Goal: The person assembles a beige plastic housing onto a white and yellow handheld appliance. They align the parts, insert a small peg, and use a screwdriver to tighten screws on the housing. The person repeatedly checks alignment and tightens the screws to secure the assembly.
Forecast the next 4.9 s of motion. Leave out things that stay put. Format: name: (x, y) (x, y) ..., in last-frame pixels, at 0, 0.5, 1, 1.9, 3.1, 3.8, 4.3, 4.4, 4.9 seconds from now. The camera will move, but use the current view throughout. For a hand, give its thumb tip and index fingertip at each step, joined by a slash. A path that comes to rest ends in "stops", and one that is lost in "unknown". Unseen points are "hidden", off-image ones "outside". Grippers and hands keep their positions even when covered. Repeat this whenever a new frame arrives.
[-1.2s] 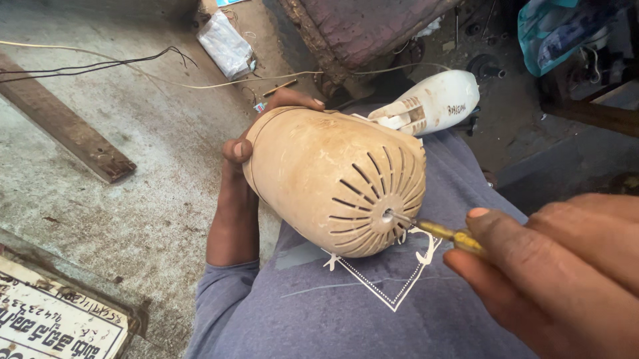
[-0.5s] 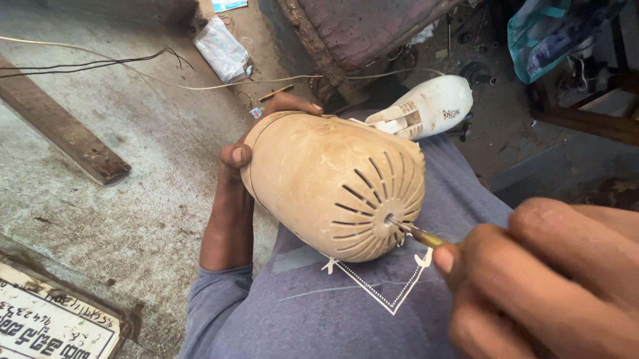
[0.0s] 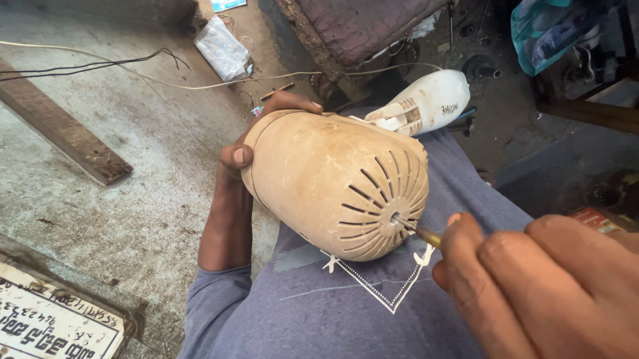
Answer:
yellow-handled screwdriver: (435, 239) (464, 244) (464, 244) (438, 236) (423, 238) (460, 234) (461, 245) (459, 243) (390, 132)
right hand: (443, 262)/(458, 236) (485, 261)/(508, 234) (478, 256)/(495, 231) (454, 277)/(444, 226) (457, 267)/(465, 240) (469, 266)/(479, 228) (486, 240)/(470, 227) (498, 238)/(474, 220) (405, 182)/(368, 116)

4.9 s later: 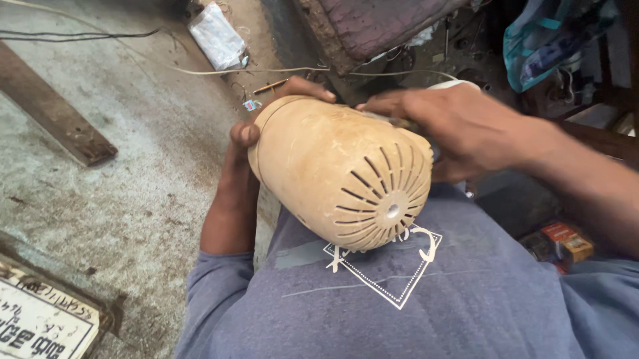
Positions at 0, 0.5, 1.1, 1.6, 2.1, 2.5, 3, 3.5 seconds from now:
beige motor housing with white base: (342, 167) (323, 157) (316, 155) (314, 148) (319, 131) (322, 133) stops
yellow-handled screwdriver: (399, 123) (390, 131) (384, 127) (379, 119) (445, 165) (362, 201) (365, 187) (388, 186)
left hand: (250, 130)/(323, 95) (253, 119)/(308, 88) (247, 120)/(296, 88) (244, 109)/(295, 77) (251, 89)/(295, 67) stops
right hand: (411, 176)/(379, 105) (380, 167)/(366, 114) (375, 163)/(352, 108) (377, 159)/(354, 99) (462, 173)/(435, 131) (394, 227)/(364, 199) (409, 226)/(373, 177) (415, 218)/(457, 199)

